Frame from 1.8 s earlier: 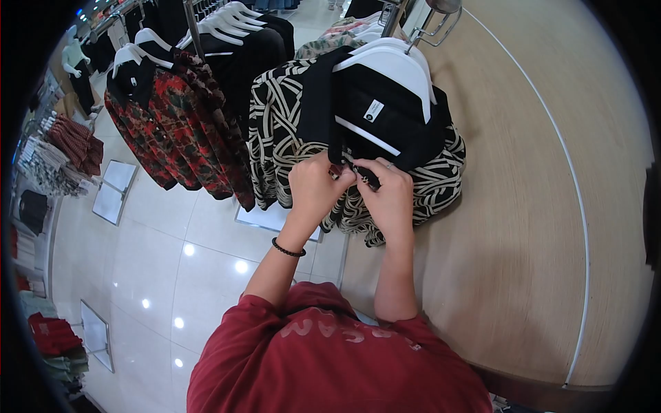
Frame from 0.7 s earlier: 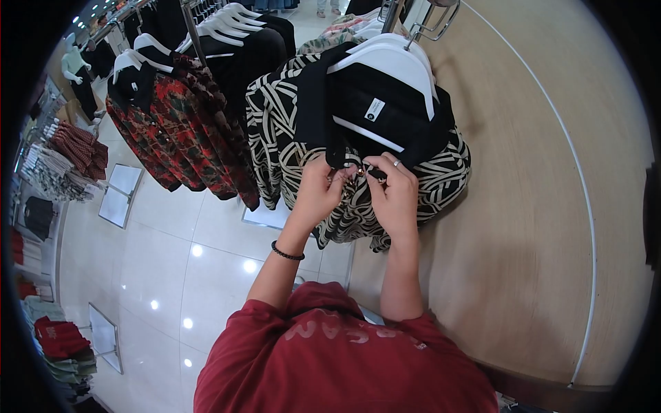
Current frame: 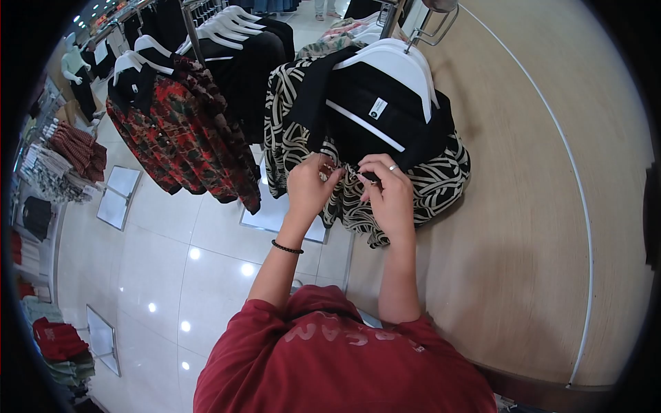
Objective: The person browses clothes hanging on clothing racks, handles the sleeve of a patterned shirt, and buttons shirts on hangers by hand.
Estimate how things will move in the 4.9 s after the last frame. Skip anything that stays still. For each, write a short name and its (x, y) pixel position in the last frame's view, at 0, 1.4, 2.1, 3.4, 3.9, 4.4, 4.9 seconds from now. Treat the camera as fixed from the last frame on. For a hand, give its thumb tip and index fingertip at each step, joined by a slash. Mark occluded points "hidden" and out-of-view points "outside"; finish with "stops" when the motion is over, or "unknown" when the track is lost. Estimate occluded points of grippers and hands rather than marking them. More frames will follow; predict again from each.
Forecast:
black and cream patterned shirt with black collar: (362, 151) (370, 151) (367, 151) (373, 147) stops
left hand: (342, 171)/(329, 166) (342, 170)/(332, 174) (350, 167)/(345, 164) (354, 168)/(343, 171) (361, 169)/(351, 172) (356, 160)/(350, 158) (358, 171)/(344, 170)
right hand: (362, 181)/(363, 171) (351, 174)/(356, 164) (359, 172)/(362, 171) (361, 170)/(364, 163) (373, 163)/(372, 155) (370, 167)/(367, 162) (368, 171)/(370, 165)

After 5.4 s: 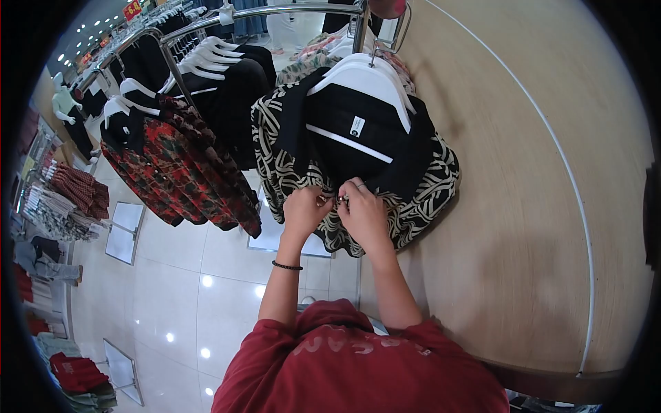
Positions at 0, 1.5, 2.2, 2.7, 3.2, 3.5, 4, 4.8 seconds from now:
left hand: (330, 201)/(321, 202) (333, 199)/(328, 194) (334, 194)/(327, 187) (326, 199)/(316, 198) (341, 203)/(321, 215) (340, 204)/(326, 212) (334, 203)/(327, 204) (329, 204)/(322, 208)

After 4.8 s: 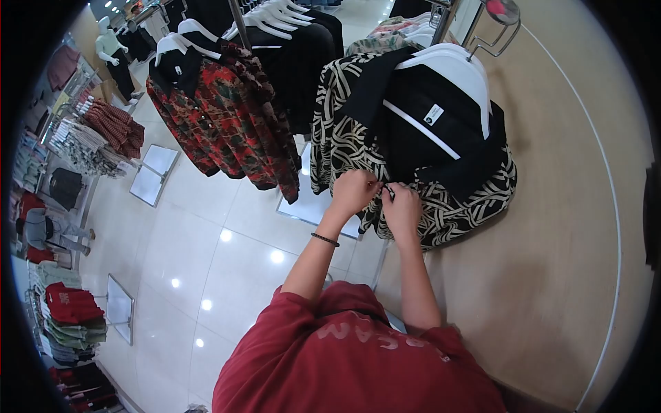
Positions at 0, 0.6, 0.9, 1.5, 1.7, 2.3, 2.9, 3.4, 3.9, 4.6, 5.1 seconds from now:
left hand: (379, 185)/(371, 187) (374, 186)/(366, 185) (378, 185)/(369, 184) (374, 184)/(366, 183) (375, 175)/(371, 173) (359, 182)/(352, 182) (379, 193)/(366, 193) (380, 197)/(371, 196) (381, 197)/(373, 195) (381, 199)/(372, 196) (389, 196)/(374, 195)

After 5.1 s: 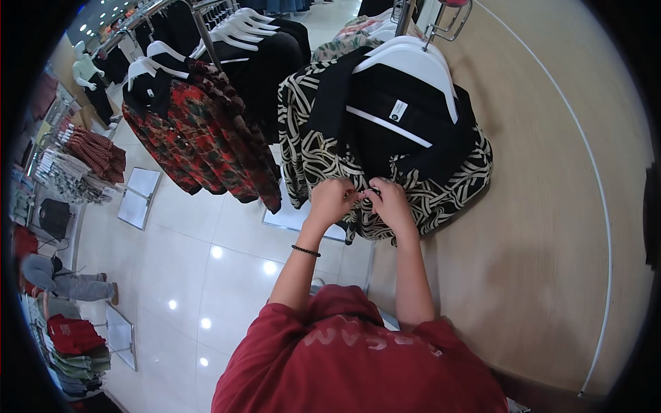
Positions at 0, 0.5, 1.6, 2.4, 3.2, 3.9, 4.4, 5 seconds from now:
black and cream patterned shirt with black collar: (382, 152) (381, 149) (384, 154) (376, 169) (392, 169) (385, 166) (384, 167) (388, 157)
left hand: (364, 195)/(349, 196) (361, 189)/(353, 193) (351, 189)/(341, 194) (330, 215)/(328, 219) (333, 190)/(326, 174) (331, 197)/(331, 188) (341, 199)/(338, 194) (352, 180)/(353, 178)
right hand: (366, 192)/(370, 187) (369, 188)/(374, 187) (375, 186)/(374, 170) (354, 206)/(353, 198) (344, 210)/(343, 204) (342, 195)/(347, 188) (348, 198)/(353, 192) (361, 181)/(366, 176)

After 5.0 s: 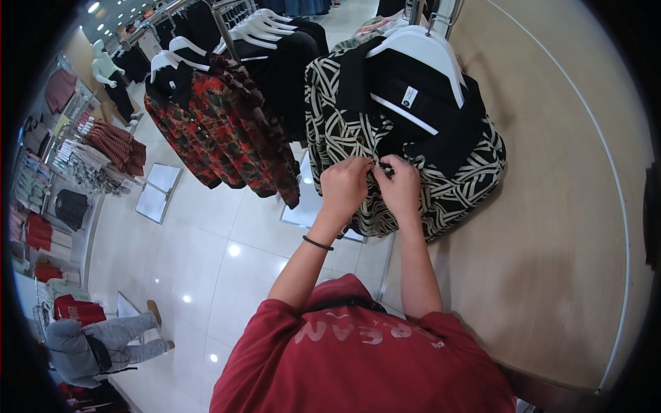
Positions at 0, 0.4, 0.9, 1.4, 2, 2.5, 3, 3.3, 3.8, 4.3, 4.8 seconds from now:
left hand: (366, 164)/(367, 163) (374, 165)/(373, 163) (372, 175)/(374, 171) (363, 177)/(362, 173) (363, 178)/(361, 175) (375, 161)/(365, 150) (368, 159)/(364, 152) (364, 159)/(364, 154) (371, 171)/(367, 158) (367, 167)/(364, 164) (368, 169)/(366, 165)
right hand: (375, 167)/(380, 163) (382, 162)/(387, 159) (381, 165)/(382, 165) (395, 169)/(391, 134) (398, 169)/(400, 163) (389, 167)/(392, 161) (381, 164)/(382, 158) (377, 164)/(380, 159) (379, 165)/(382, 157) (378, 166)/(385, 161) (383, 164)/(384, 152)

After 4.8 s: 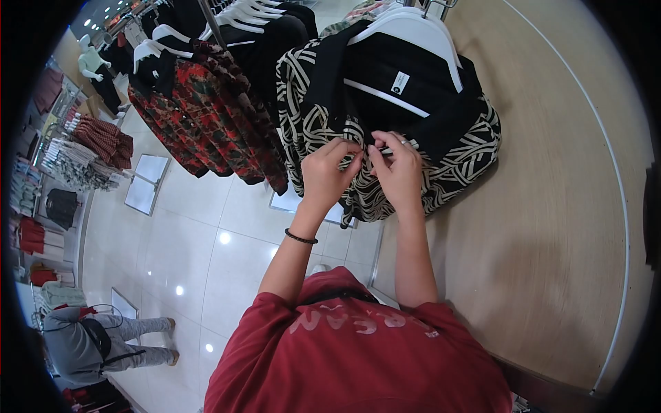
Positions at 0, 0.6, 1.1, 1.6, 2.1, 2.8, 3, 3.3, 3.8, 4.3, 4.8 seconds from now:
left hand: (357, 155)/(355, 150) (358, 150)/(355, 146) (381, 122)/(361, 131) (370, 135)/(365, 133) (352, 142)/(348, 136) (356, 151)/(356, 143) (359, 154)/(359, 142) (357, 152)/(358, 135) (360, 153)/(356, 146) (360, 155)/(355, 149) (366, 153)/(359, 136)
right hand: (373, 149)/(374, 136) (401, 142)/(400, 115) (400, 140)/(401, 117) (399, 136)/(399, 125) (407, 145)/(403, 133) (394, 163)/(395, 151) (392, 169)/(392, 153) (384, 163)/(384, 153) (374, 153)/(377, 145) (372, 154)/(377, 142) (368, 153)/(370, 136)

